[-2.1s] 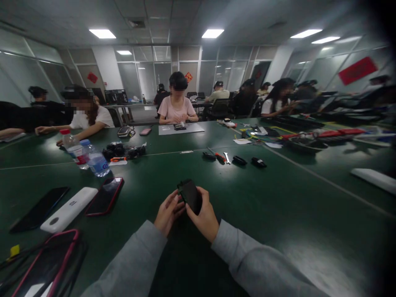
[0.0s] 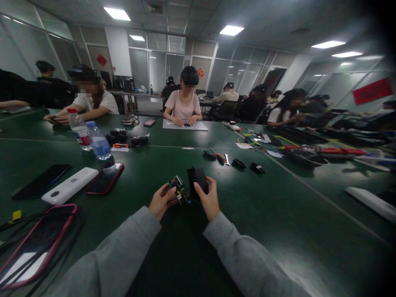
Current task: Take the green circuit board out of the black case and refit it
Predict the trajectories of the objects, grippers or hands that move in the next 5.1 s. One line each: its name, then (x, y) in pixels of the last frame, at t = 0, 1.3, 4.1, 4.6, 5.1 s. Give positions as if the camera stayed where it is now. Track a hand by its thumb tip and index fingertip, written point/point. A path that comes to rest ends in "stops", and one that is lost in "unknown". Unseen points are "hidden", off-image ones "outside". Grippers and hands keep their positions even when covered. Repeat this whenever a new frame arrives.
green circuit board: (179, 190) (170, 187) hidden (302, 183) (261, 181)
black case: (198, 181) (200, 191) hidden (297, 188) (297, 188)
right hand: (196, 184)/(204, 176) (178, 201)/(173, 185) unknown

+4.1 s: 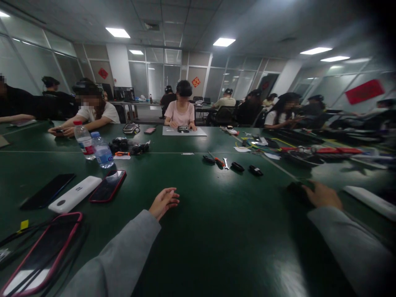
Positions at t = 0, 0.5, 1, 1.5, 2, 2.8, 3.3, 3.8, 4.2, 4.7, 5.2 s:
green circuit board: hidden (299, 185) (258, 184) (209, 182) (178, 202) (175, 202) (175, 204) (174, 206) (175, 198) stops
black case: hidden (295, 190) (295, 190) (210, 186) (177, 207) (181, 196) (179, 195) (179, 195) (191, 189) stops
left hand: (174, 192)/(175, 190) (174, 192)/(175, 191) (173, 193)/(175, 191) (175, 193)/(173, 186) (174, 194)/(173, 186) (175, 193)/(177, 190) (176, 194)/(176, 190) (174, 192)/(176, 191) (171, 189)/(174, 189) stops

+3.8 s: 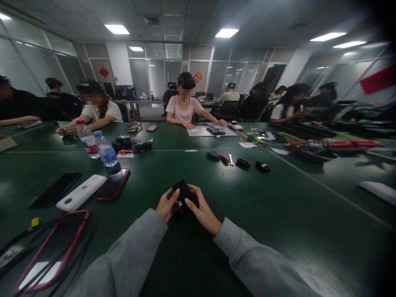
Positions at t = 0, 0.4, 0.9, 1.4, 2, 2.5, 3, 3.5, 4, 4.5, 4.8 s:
green circuit board: (179, 204) (179, 195) (177, 192) (178, 193) (179, 193) (176, 193) (180, 196) (180, 194) (186, 191) (186, 196) (186, 195)
black case: (184, 193) (196, 187) (194, 184) (194, 187) stops
left hand: (179, 190)/(181, 189) (175, 186)/(178, 186) (171, 185)/(176, 185) (173, 186)/(177, 186) (173, 186)/(177, 186) (174, 188)/(176, 186) (175, 189)/(177, 186) (178, 191)/(179, 186) (176, 191)/(180, 186) (178, 193)/(180, 186) (179, 196)/(181, 187)
right hand: (189, 200)/(188, 186) (203, 185)/(200, 181) (202, 187)/(199, 182) (202, 187)/(199, 184) (202, 187)/(198, 184) (177, 210)/(177, 189) (180, 207)/(181, 187) (181, 205)/(184, 186) (193, 191)/(189, 186) (194, 190)/(185, 191) (187, 204)/(186, 193)

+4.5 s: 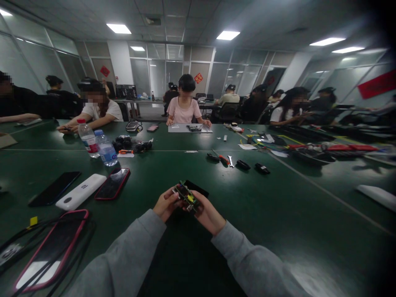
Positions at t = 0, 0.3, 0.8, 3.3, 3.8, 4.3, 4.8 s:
green circuit board: (187, 197) (187, 196) (202, 178) hidden hidden hidden (176, 191)
black case: (198, 190) (198, 190) (198, 190) hidden hidden hidden (176, 198)
left hand: (179, 194)/(181, 187) (180, 197)/(182, 188) (169, 183)/(174, 181) (169, 183)/(176, 184) (170, 184)/(176, 184) (170, 185)/(175, 184) (178, 191)/(173, 184)
right hand: (195, 191)/(186, 192) (188, 204)/(187, 194) (198, 182)/(201, 169) unknown

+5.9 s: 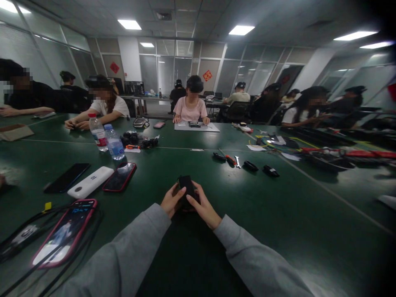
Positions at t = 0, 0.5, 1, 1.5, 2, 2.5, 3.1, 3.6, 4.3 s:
green circuit board: (180, 194) (178, 196) (180, 189) (181, 191) (180, 192) (180, 191) (189, 184) (189, 190) (200, 182)
black case: (187, 191) (187, 193) (196, 185) (204, 183) (198, 189) stops
left hand: (185, 188)/(184, 183) (184, 188)/(184, 184) (179, 184)/(178, 180) (178, 183)/(180, 180) (176, 182)/(180, 181) (176, 182)/(179, 179) (180, 185)/(179, 175) (181, 187)/(183, 181) (172, 178)/(177, 179)
right hand: (190, 197)/(191, 182) (191, 197)/(189, 182) (200, 186)/(198, 178) (205, 185)/(203, 181) (202, 186)/(200, 183) (194, 192)/(193, 183) (198, 186)/(195, 179) (186, 199)/(187, 184) (200, 190)/(201, 173)

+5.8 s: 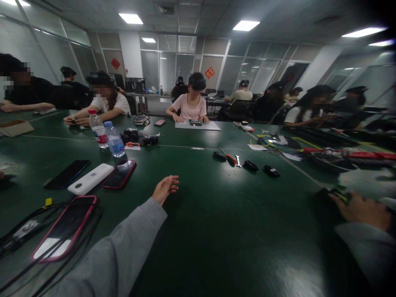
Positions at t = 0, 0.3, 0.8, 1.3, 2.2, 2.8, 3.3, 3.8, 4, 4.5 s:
green circuit board: hidden hidden (211, 177) (184, 192) (185, 183) (184, 189) (182, 193) (185, 190) (184, 190) (179, 188)
black case: hidden hidden (211, 183) (183, 198) (197, 189) (192, 192) (194, 191) (207, 184) (207, 186) (202, 184)
left hand: (172, 176)/(177, 178) (172, 176)/(177, 178) (178, 181)/(177, 176) (179, 183)/(179, 176) (185, 187)/(185, 181) (184, 187)/(183, 182) (181, 185)/(181, 181) (178, 182)/(180, 179) (177, 181)/(182, 180) (170, 177)/(182, 182)

